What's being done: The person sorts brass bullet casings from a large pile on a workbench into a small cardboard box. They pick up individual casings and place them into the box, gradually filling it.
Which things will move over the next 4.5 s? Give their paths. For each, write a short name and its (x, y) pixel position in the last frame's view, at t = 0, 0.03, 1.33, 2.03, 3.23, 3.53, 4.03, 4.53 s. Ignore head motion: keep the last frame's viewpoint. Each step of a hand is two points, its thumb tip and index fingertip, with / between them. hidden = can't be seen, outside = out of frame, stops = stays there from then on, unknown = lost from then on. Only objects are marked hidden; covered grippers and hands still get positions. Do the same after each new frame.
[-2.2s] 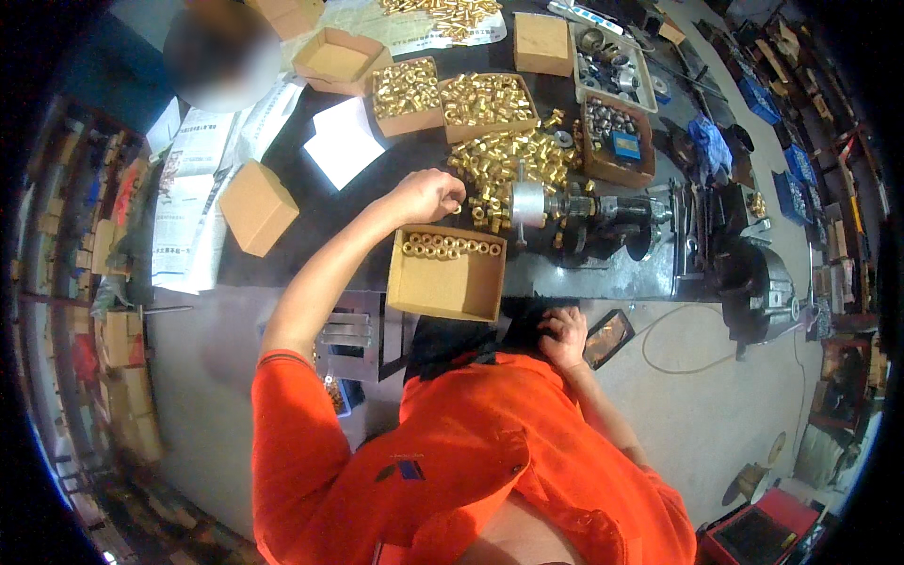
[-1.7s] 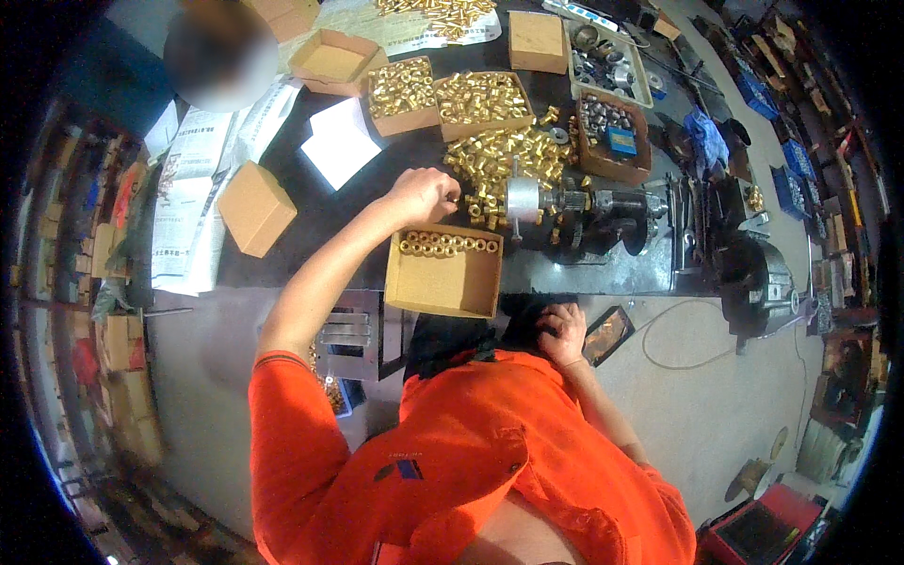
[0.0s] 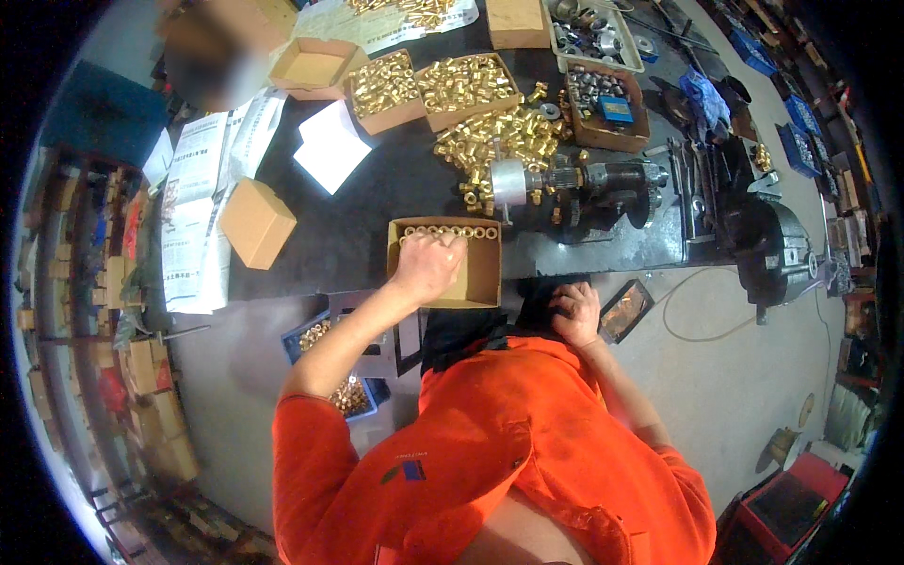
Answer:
brass casing: hidden hidden (454, 179) hidden (475, 242) stops
brass casing: hidden hidden hidden hidden hidden (464, 188) (439, 173) (426, 177)
left hand: (461, 252)/(455, 248) (462, 251)/(455, 248) (451, 185)/(447, 181) (474, 251)/(473, 244) (467, 238)/(467, 230) (464, 191)/(456, 184) (438, 183)/(436, 175) (422, 190)/(420, 183)

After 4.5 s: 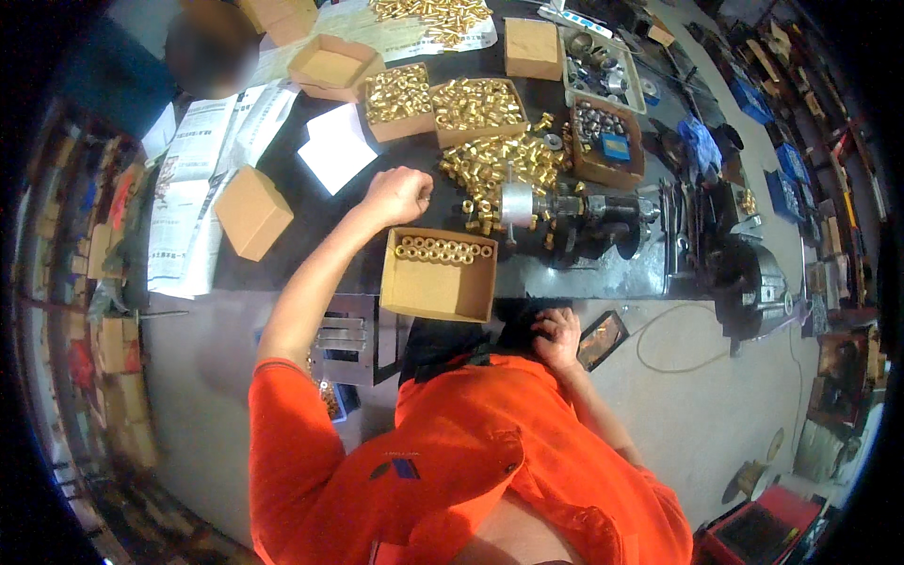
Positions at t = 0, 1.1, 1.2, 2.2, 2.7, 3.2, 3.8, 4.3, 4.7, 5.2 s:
brass casing: (428, 191) hidden hidden (480, 260) stops
brass casing: hidden hidden hidden (448, 180) (443, 188) (422, 205) (482, 278) (486, 270) stops
left hand: (423, 202)/(421, 196) (474, 270)/(473, 262) (475, 270)/(474, 260) (442, 198)/(439, 194) (428, 202)/(429, 194) (415, 206)/(414, 200) (473, 285)/(474, 281) (473, 276)/(476, 270) (474, 276)/(477, 270) (467, 221)/(471, 211)

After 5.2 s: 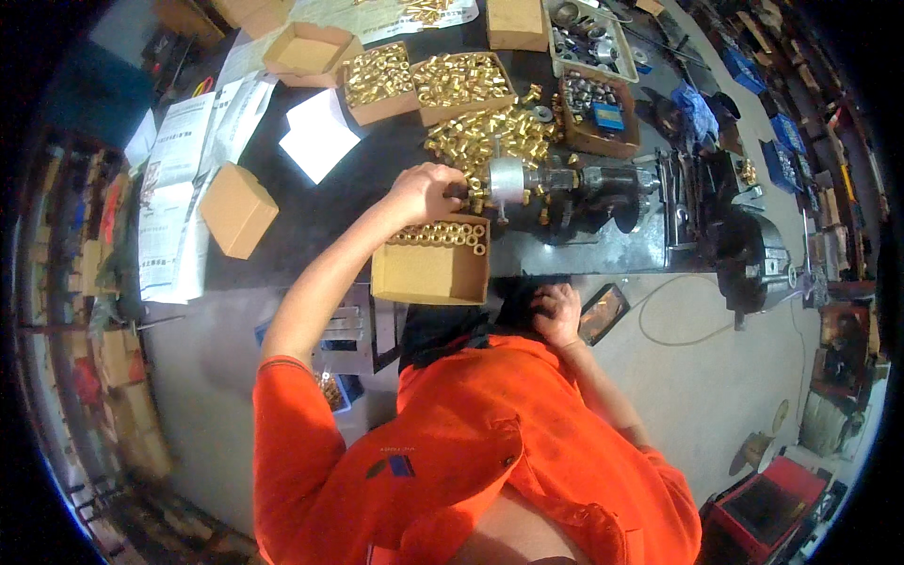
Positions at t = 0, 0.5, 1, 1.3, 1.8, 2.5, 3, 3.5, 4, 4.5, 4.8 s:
brass casing: hidden hidden hidden hidden hidden (436, 173) (431, 174) (433, 177) (437, 219) (464, 249) (465, 249)
left hand: (457, 200)/(460, 189) (450, 208)/(462, 198) (455, 200)/(459, 189) (449, 202)/(446, 192) (446, 209)/(446, 200) (431, 182)/(436, 167) (430, 179)/(429, 169) (429, 181)/(426, 176) (429, 225)/(429, 219) (460, 261)/(459, 257) (462, 260)/(461, 257)

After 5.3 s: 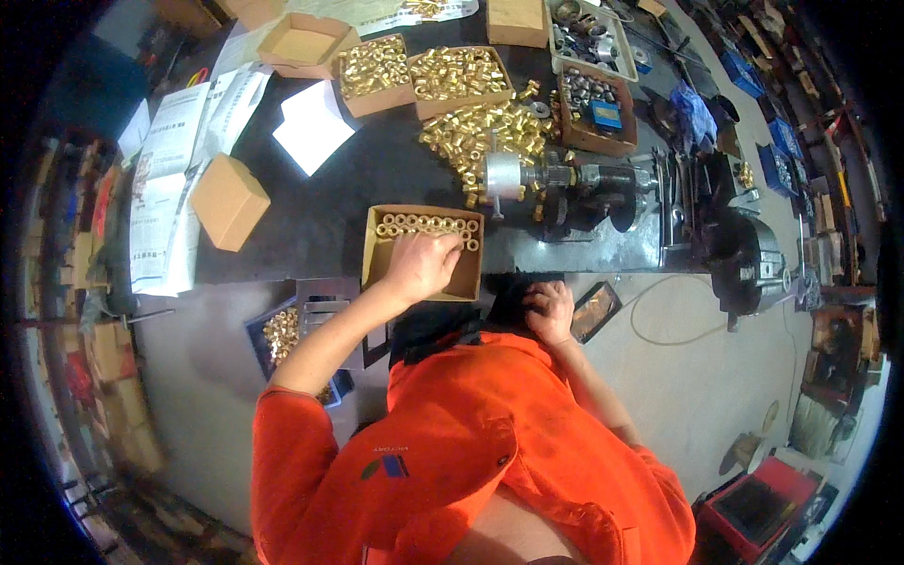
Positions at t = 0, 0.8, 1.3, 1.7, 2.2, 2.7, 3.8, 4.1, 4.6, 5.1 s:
brass casing: hidden (437, 146) (432, 140) (432, 139) (431, 252) (445, 244) stops
brass casing: hidden hidden hidden hidden hidden hidden (425, 138) (409, 166) (432, 243) (433, 244)
left hand: (458, 254)/(455, 247) (437, 149)/(430, 149) (429, 142)/(426, 145) (432, 140)/(429, 144) (422, 256)/(422, 247) (444, 253)/(437, 250) (427, 139)/(422, 141) (403, 173)/(399, 165) (429, 253)/(426, 248) (434, 253)/(430, 248)
right hand: (530, 312)/(529, 302) (530, 313)/(528, 303) (695, 513)/(624, 555) (702, 528)/outside (529, 332)/(523, 318) (525, 320)/(523, 310) stops

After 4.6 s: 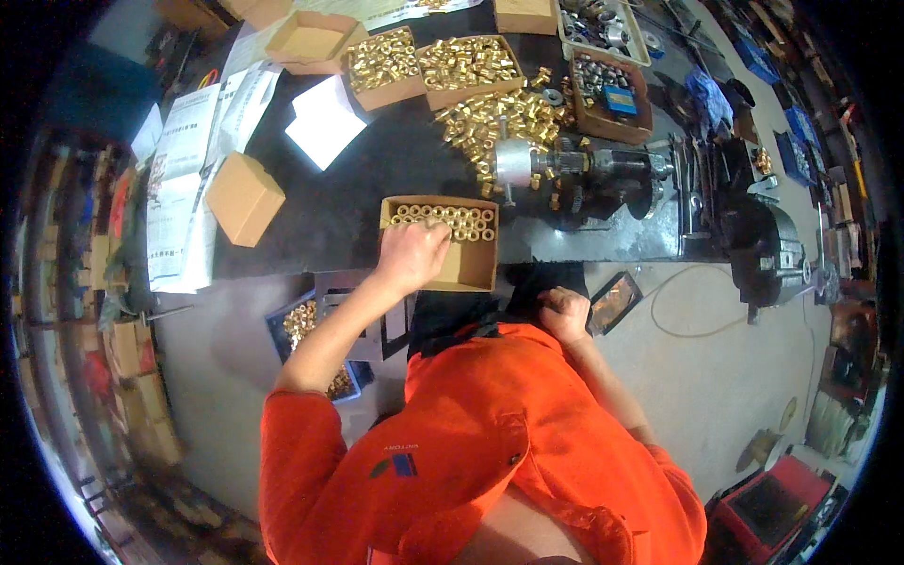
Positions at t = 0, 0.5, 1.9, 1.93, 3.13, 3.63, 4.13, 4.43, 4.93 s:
brass casing: hidden hidden (426, 158) (422, 166) (437, 232) stops
left hand: (445, 244)/(443, 238) (450, 244)/(446, 239) (421, 161)/(420, 155) (416, 169)/(414, 164) (442, 199)/(432, 194) (452, 150)/(449, 138) (434, 157)/(436, 146) stops

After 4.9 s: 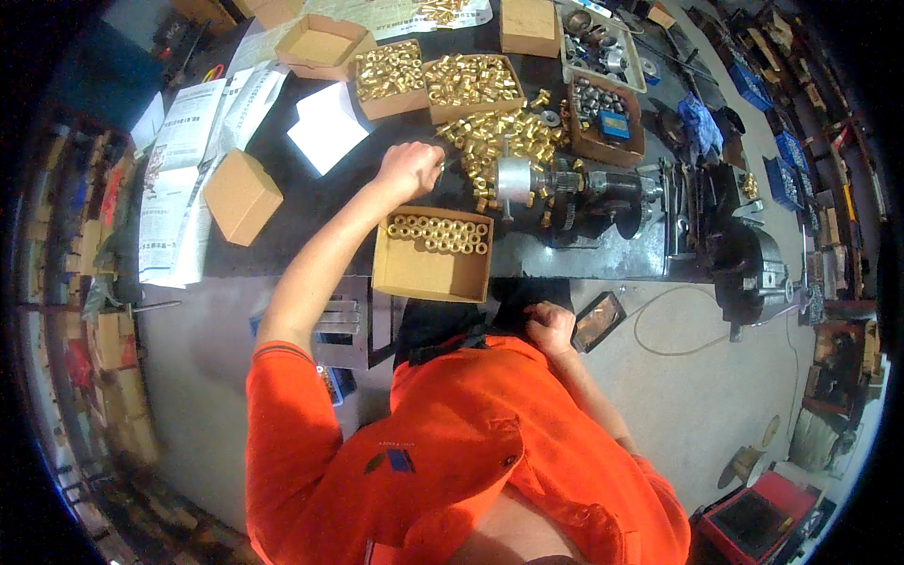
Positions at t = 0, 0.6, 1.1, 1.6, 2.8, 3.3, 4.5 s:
brass casing: (441, 167) (414, 242) stops
left hand: (435, 172)/(433, 166) (407, 252)/(405, 246) (415, 255)/(407, 254) (418, 253)/(410, 250) (441, 175)/(438, 171) (444, 176)/(439, 164) (428, 167)/(427, 164)

